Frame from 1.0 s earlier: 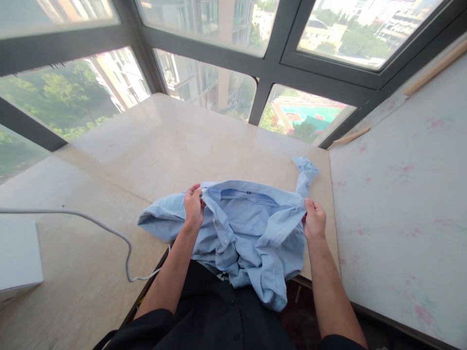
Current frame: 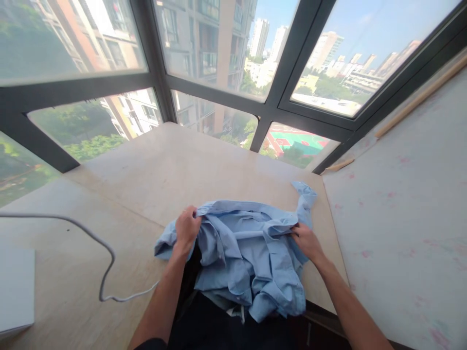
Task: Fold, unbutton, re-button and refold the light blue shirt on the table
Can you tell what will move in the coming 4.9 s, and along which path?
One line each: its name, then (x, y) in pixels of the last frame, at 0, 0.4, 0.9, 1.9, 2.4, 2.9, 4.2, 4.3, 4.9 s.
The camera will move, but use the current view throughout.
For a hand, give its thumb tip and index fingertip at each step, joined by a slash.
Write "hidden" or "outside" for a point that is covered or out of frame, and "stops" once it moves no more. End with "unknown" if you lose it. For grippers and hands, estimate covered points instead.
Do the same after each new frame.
light blue button-up shirt: (244, 248) (221, 189) (163, 141) (193, 198) (191, 196) (184, 134) (171, 191) stops
left hand: (199, 212)/(200, 214) (87, 110)/(85, 116) unknown
right hand: (290, 233)/(285, 233) (297, 169)/(291, 171) (261, 158)/(255, 154) (246, 213)/(244, 208) (216, 198)/(216, 187) (208, 214)/(206, 207) (187, 207)/(177, 195) (197, 206)/(187, 200) (289, 242)/(284, 244)

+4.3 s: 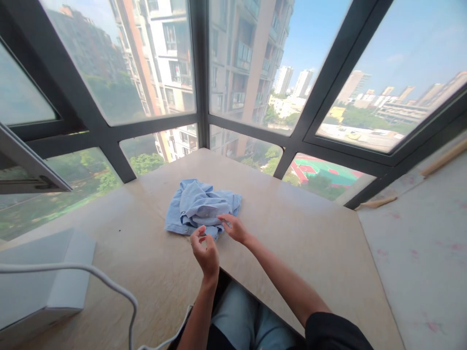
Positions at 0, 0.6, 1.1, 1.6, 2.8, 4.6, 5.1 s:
light blue button-up shirt: (202, 207) (202, 207) (202, 207) (202, 207) (202, 207) (305, 220) (257, 243)
left hand: (208, 234)/(205, 228) (278, 266)/(280, 268) (274, 280)/(278, 286) (275, 281)/(279, 287) (236, 255)/(240, 253) (297, 141)/(305, 137) (241, 224)/(232, 215)
right hand: (223, 225)/(216, 218) (319, 285)/(313, 285) (329, 293)/(321, 293) stops

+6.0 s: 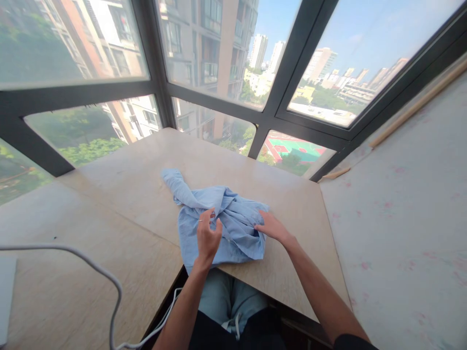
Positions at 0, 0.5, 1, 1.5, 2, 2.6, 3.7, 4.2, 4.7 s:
light blue button-up shirt: (223, 224) (225, 226) (225, 226) (226, 227) (229, 230) (229, 233) (274, 242) (268, 223) (241, 236)
left hand: (216, 220)/(213, 209) (229, 215)/(233, 210) (235, 212)/(236, 215) (217, 256)/(212, 270) (206, 258)/(207, 246) (208, 321)/(218, 293) (188, 179)/(180, 174) (203, 137)/(196, 141) unknown
right hand: (255, 227)/(254, 215) (261, 228)/(259, 228) (260, 229)/(258, 231) (267, 225)/(265, 228) (271, 219)/(269, 221) (278, 205)/(276, 206) (377, 193)/(369, 189) (366, 157)/(365, 156) (278, 221)/(278, 209)

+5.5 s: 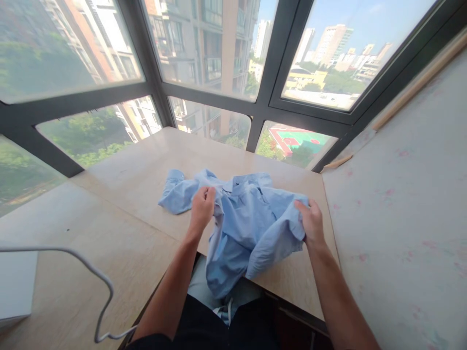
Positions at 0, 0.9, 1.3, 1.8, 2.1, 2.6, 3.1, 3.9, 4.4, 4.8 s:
light blue button-up shirt: (244, 222) (239, 229) (243, 230) (230, 212) (224, 209) (224, 207) (221, 208) (220, 212) (215, 212) (217, 214)
left hand: (214, 190)/(216, 199) (215, 196)/(216, 187) (216, 193)/(212, 184) (196, 148)/(191, 147) (211, 162)/(207, 152) (237, 216)/(228, 203) (204, 218)/(203, 216) (190, 231)/(185, 219) (176, 215)/(177, 218) (167, 224)/(163, 219)
right hand: (289, 206)/(290, 205) (279, 226)/(280, 222) (280, 206)/(280, 200) (280, 184)/(277, 185) (268, 192)/(267, 184) (279, 219)/(278, 206) (350, 183)/(351, 184) (234, 275)/(239, 233) (274, 229)/(273, 230) (287, 247)/(292, 250)

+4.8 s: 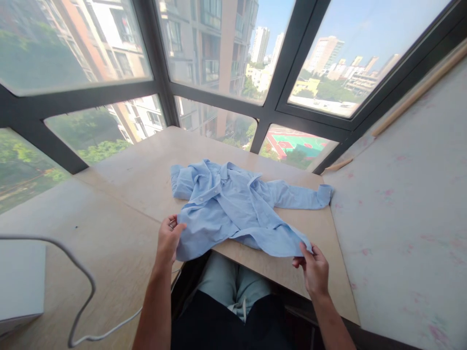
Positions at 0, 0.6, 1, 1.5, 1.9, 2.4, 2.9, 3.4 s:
light blue button-up shirt: (233, 211) (235, 207) (236, 213) (233, 216) (231, 232) (240, 229) (231, 214) (230, 208)
left hand: (185, 221)/(179, 216) (125, 219)/(104, 220) (141, 221)/(117, 231) (209, 234)/(218, 226) (180, 285)/(186, 281) (221, 195)/(212, 187) (218, 177)/(215, 171) (217, 167)/(215, 162)
right hand: (302, 242)/(305, 245) (358, 252)/(366, 265) (331, 266)/(343, 272) (264, 243)/(259, 228) (276, 237)/(275, 232) (267, 199)/(270, 188) (263, 185)/(267, 181) (264, 174)/(268, 172)

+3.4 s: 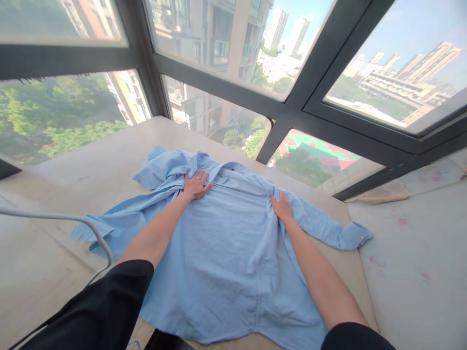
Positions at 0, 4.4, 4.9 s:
light blue button-up shirt: (223, 243) (219, 243) (214, 277)
left hand: (211, 182)/(208, 173) (44, 237)/(14, 264) (80, 239)/(79, 255)
right hand: (272, 198)/(277, 193) outside/(312, 345) (260, 340)/(253, 325)

